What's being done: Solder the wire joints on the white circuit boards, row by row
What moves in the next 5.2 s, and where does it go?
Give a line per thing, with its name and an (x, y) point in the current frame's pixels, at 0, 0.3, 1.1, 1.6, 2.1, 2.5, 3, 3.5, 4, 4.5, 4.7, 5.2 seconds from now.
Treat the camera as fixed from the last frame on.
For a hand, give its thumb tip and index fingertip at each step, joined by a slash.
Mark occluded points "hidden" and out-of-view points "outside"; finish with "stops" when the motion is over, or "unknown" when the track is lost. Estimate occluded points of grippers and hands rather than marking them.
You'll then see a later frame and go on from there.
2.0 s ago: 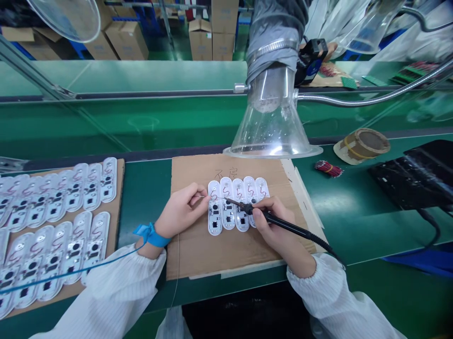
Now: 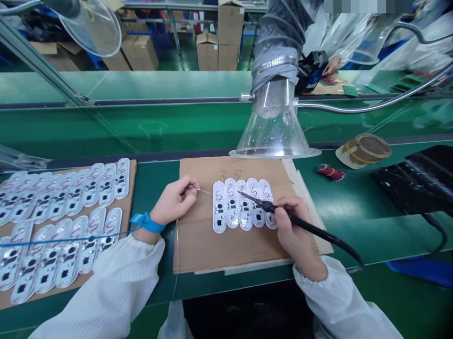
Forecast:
black soldering iron: (297, 221) (319, 247) (337, 261) (352, 269) (351, 269) (351, 269) (348, 266) (342, 267) (347, 265) (333, 259) stops
thin solder wire: (197, 189) (226, 208) (233, 205) (235, 212) (236, 213) (236, 213) (237, 213) (238, 214) (236, 213) (226, 211) (226, 211) (231, 213)
left hand: (197, 191)/(196, 192) (230, 210)/(230, 212) (234, 206)/(234, 208) (236, 214)/(238, 218) (238, 215)/(240, 219) (238, 215)/(239, 219) (238, 215)/(240, 219) (239, 216)/(240, 220) (235, 215)/(236, 219) (227, 213)/(228, 217) (228, 213)/(229, 217) (232, 214)/(232, 218)
right hand: (273, 207)/(272, 206) (295, 225)/(286, 220) (311, 246)/(324, 238) (318, 249)/(321, 250) (317, 250)/(321, 249) (317, 249)/(320, 249) (316, 249)/(318, 248) (310, 250)/(314, 249) (318, 251)/(317, 249) (310, 243)/(307, 244) (307, 244)/(306, 245) (304, 244)/(305, 246)

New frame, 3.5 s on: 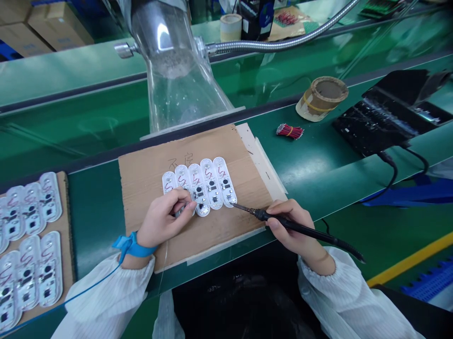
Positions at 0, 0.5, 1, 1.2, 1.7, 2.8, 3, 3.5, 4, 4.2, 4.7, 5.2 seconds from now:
black soldering iron: (294, 226) (297, 224) (284, 221) (283, 224) (281, 224) (273, 225) (275, 226) (278, 227) (270, 222) (279, 214) (269, 222) (267, 221)
thin solder wire: (188, 201) (186, 200) (175, 200) (175, 201) (181, 201) (180, 202) (180, 202) (164, 195) (168, 192) (175, 188) (166, 206) (169, 207)
white oval circuit board: (171, 187) (171, 187) (171, 187) (171, 187) (171, 187) (171, 187) (171, 187) (170, 202) (165, 203) (171, 198) (170, 194) (170, 194)
left hand: (191, 202)/(190, 206) (186, 202)/(186, 206) (178, 202)/(177, 206) (179, 202)/(178, 206) (184, 202)/(183, 206) (184, 202)/(184, 206) (183, 202)/(183, 207) (167, 198)/(171, 199) (169, 194)/(173, 192) (174, 189)/(178, 189) (172, 207)/(171, 207) (174, 207)/(173, 209)
right hand: (265, 217)/(270, 215) (271, 217)/(272, 214) (263, 211)/(263, 212) (259, 213)/(260, 214) (257, 213)/(259, 215) (249, 217)/(252, 215) (250, 218)/(253, 215) (254, 218)/(255, 215) (252, 212)/(253, 211) (263, 202)/(263, 205) (246, 211)/(248, 212) (245, 213)/(247, 214)

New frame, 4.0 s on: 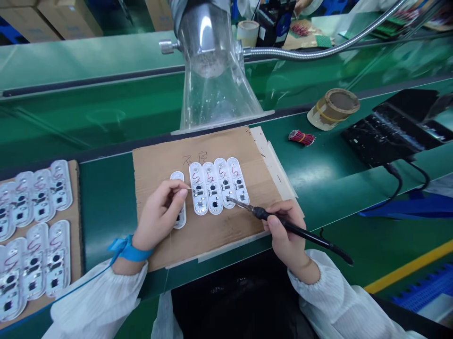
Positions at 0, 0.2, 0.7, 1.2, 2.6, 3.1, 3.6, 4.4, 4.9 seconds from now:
black soldering iron: (286, 224) (294, 217) (285, 224) (284, 223) (280, 223) (281, 225) (278, 226) (266, 226) (263, 226)
thin solder wire: (183, 188) (191, 185) (181, 202) (184, 203) (183, 206) (184, 206) (184, 207) (178, 204) (177, 205)
white oval circuit board: (178, 200) (186, 195) (185, 191) stops
left hand: (184, 190)/(187, 189) (191, 186)/(194, 186) (187, 203)/(185, 204) (188, 204)/(188, 206) (189, 206)/(189, 210) (190, 206)/(189, 210) (189, 207)/(189, 211) (183, 204)/(183, 207) (182, 205)/(182, 207)
right hand: (268, 214)/(267, 212) (279, 204)/(277, 208) (263, 212)/(263, 213) (262, 214)/(262, 215) (255, 216)/(257, 216) (255, 217)/(257, 215) (252, 218)/(254, 216) (240, 217)/(243, 217) (238, 218)/(240, 216)

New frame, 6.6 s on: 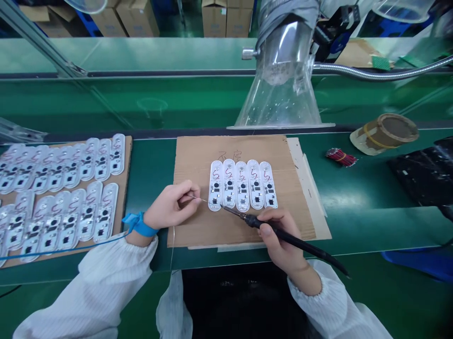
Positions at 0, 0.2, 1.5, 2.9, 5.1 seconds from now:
black soldering iron: (282, 235) (276, 236) (269, 233) (267, 231) outside
right hand: (259, 224)/(259, 220) (253, 223)/(253, 222) (251, 222)/(251, 221) (248, 223)/(250, 221) outside

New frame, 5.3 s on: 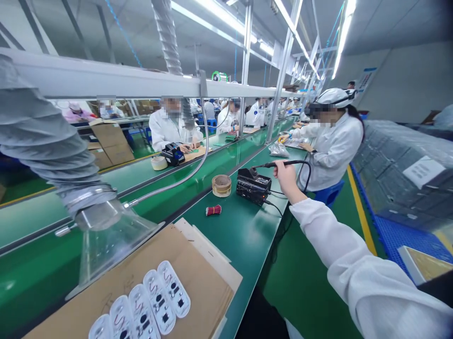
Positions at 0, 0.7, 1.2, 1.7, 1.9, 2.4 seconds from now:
black soldering iron: (280, 164) (273, 166) (247, 175) stops
white oval circuit board: (174, 288) (174, 288) (174, 288) (175, 271) (175, 273) (186, 267)
right hand: (275, 158)/(273, 163) (259, 164)/(262, 171) (202, 266)/(202, 255) (188, 288)/(181, 269) (184, 294)/(184, 265) (199, 273)/(199, 265)

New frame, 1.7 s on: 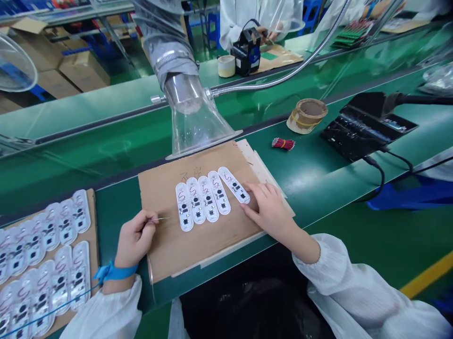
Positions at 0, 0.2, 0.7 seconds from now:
right hand: (243, 202)/(240, 186) (240, 204)/(244, 185) (254, 197)/(255, 191)

